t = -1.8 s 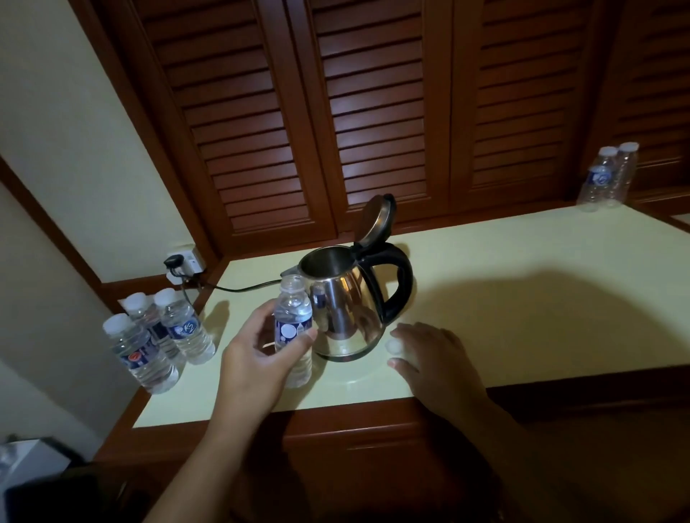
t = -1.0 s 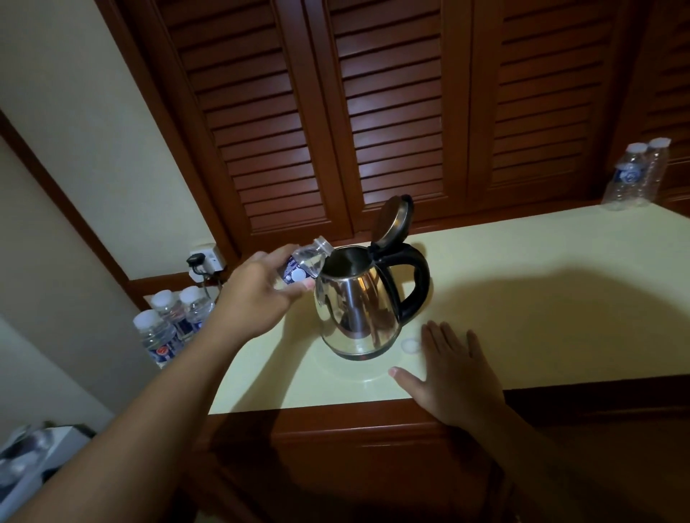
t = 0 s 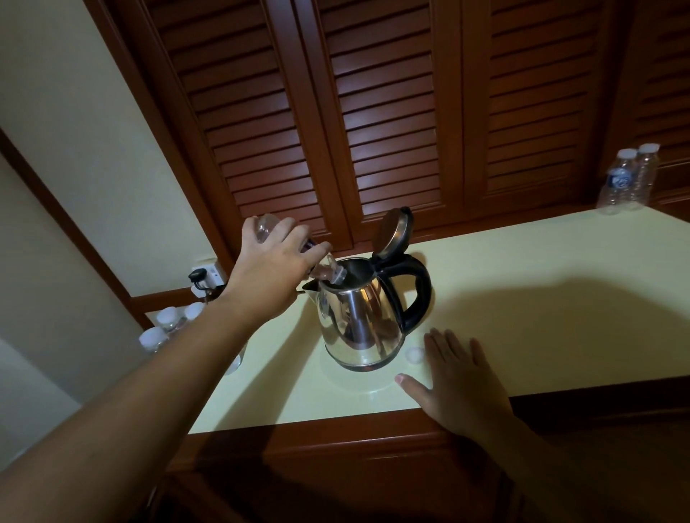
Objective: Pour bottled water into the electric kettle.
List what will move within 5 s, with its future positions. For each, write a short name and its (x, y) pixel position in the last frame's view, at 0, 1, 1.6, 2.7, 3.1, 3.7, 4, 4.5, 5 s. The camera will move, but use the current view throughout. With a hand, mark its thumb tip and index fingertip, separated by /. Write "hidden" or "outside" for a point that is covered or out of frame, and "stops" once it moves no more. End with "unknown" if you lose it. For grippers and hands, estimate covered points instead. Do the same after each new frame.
small clear water bottle with blue label: (305, 250) (308, 243) (338, 340) (552, 269) (624, 230) outside (688, 195) (658, 194) (656, 191)
white bottle cap: (415, 355) (416, 355) (403, 309) (612, 205) (679, 172) outside outside (665, 161) (667, 157)
left hand: (284, 281)/(318, 242) (291, 281)/(326, 238) (353, 345)/(346, 314) (564, 241)/(602, 279) unknown
right hand: (401, 374)/(427, 330) (409, 360)/(418, 345) (398, 325)/(388, 296) (613, 222)/(581, 198) outside outside outside outside/(689, 200) outside/(684, 208)

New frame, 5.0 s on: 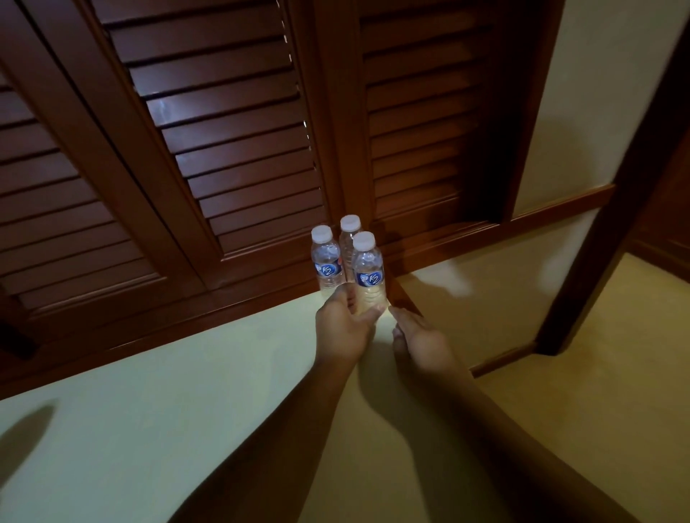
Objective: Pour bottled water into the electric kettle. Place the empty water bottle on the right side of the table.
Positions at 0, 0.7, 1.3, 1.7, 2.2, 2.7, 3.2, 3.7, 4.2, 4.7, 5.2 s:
left hand: (382, 306)/(361, 287) outside/(81, 521) unknown
right hand: (398, 333)/(389, 309) outside/(111, 521) unknown

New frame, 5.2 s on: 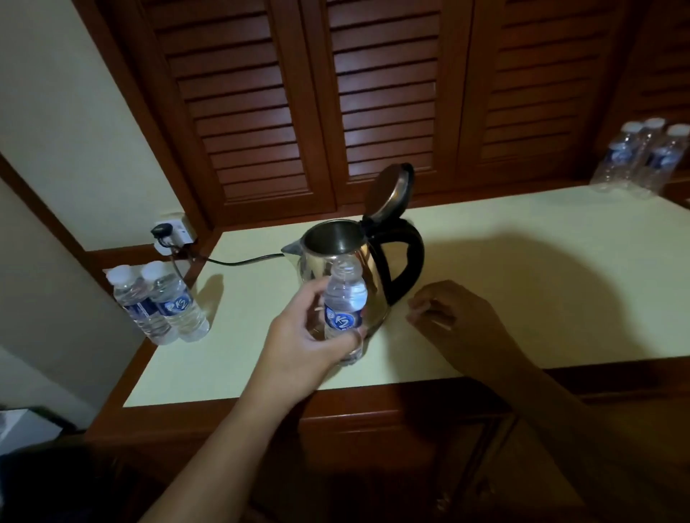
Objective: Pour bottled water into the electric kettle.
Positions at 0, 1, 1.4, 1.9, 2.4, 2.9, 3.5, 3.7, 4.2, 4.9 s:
small clear water bottle with blue label: (344, 312) (282, 246) (274, 227) (285, 220) (284, 205) (288, 200) (319, 331) (326, 375) (364, 396) (507, 325)
white bottle cap: hidden hidden hidden hidden (410, 326) (411, 327) (394, 324) (381, 337) (416, 340) hidden
left hand: (363, 334)/(349, 284) (301, 265)/(274, 217) (280, 244)/(279, 186) (263, 235)/(301, 188) (259, 230)/(303, 198) (259, 232)/(306, 195) (332, 338)/(318, 298) (335, 384)/(328, 345) (361, 360)/(373, 373) (507, 305)/(543, 359)
right hand: (414, 314)/(413, 311) (397, 337)/(423, 295) (397, 337)/(420, 294) (398, 333)/(414, 296) (408, 330)/(405, 314) (408, 331)/(406, 312) (386, 337)/(385, 310) (379, 356)/(367, 325) (425, 350)/(404, 321) (545, 242)/(554, 282)

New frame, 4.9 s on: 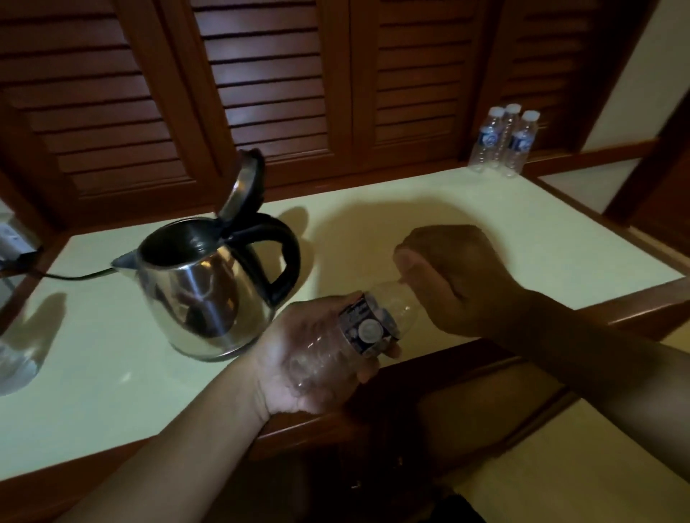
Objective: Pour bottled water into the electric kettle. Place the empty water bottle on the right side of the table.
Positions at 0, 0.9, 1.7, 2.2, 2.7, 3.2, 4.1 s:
small clear water bottle with blue label: (356, 334) (519, 181) (493, 154) (498, 152) stops
white bottle cap: hidden (560, 139) (503, 124) (511, 118) stops
left hand: (367, 305)/(402, 359) (538, 189)/(532, 163) (513, 159)/(498, 149) (524, 165)/(503, 156) (468, 213)/(458, 189) (311, 349)/(279, 320) outside
right hand: (393, 236)/(411, 275) (568, 119)/(555, 149) (523, 162)/(522, 154) (537, 168)/(543, 155) (483, 217)/(470, 191) (347, 342)/(313, 312) (36, 429)/(46, 376)

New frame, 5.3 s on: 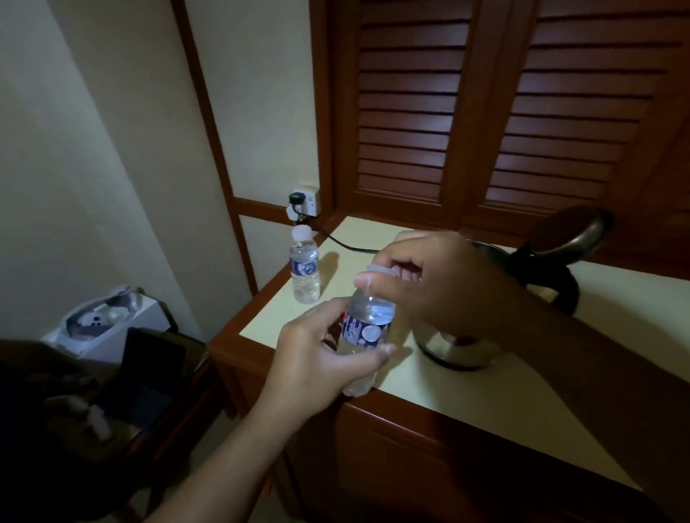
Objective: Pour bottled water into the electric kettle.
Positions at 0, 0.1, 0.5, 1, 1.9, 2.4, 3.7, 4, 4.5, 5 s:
small clear water bottle with blue label: (364, 332) (389, 337) (466, 349) (491, 358) (442, 282) (428, 244) (451, 211) (449, 207) (436, 249) (424, 397)
white bottle cap: (379, 274) (407, 277) (493, 289) (562, 323) (526, 379) (526, 379) (526, 379) (528, 379) (531, 378) (487, 393)
left hand: (387, 350)/(374, 314) (408, 357)/(402, 321) (471, 373)/(494, 336) (502, 388)/(514, 348) (470, 300)/(467, 241) (435, 260)/(453, 209) (413, 232)/(475, 214) (410, 229)/(473, 208) (452, 265)/(442, 225) (427, 426)/(433, 378)
right hand: (359, 275)/(379, 283) (396, 277)/(410, 288) (523, 299)/(483, 277) (572, 339)/(557, 305) (513, 391)/(552, 354) (511, 390)/(547, 355) (522, 384)/(530, 356) (530, 388)/(520, 366) (529, 391)/(527, 369) (483, 412)/(477, 366)

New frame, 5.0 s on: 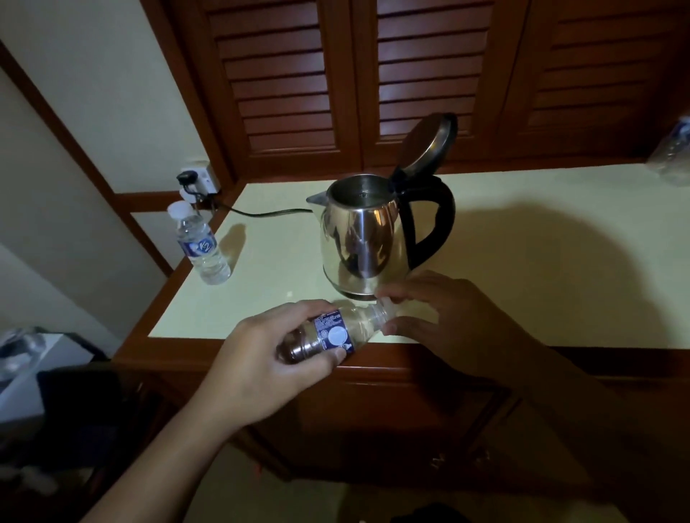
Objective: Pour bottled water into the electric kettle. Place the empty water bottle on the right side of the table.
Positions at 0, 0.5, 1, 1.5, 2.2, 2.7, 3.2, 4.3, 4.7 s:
small clear water bottle with blue label: (331, 332) (322, 346) (324, 358) (389, 287) (666, 197) outside outside hidden hidden
white bottle cap: (386, 310) (380, 312) (400, 321) (548, 238) outside outside outside hidden hidden
left hand: (338, 357)/(335, 313) (335, 340)/(337, 319) (343, 324)/(371, 371) (406, 299)/(389, 256) (659, 236)/(661, 203) outside outside (599, 236)/(586, 208) (452, 310)/(433, 277)
right hand: (383, 327)/(373, 289) (381, 322)/(364, 288) (377, 295)/(392, 308) (414, 234)/(433, 271) outside outside outside (645, 243)/(620, 216) (497, 301)/(470, 268)

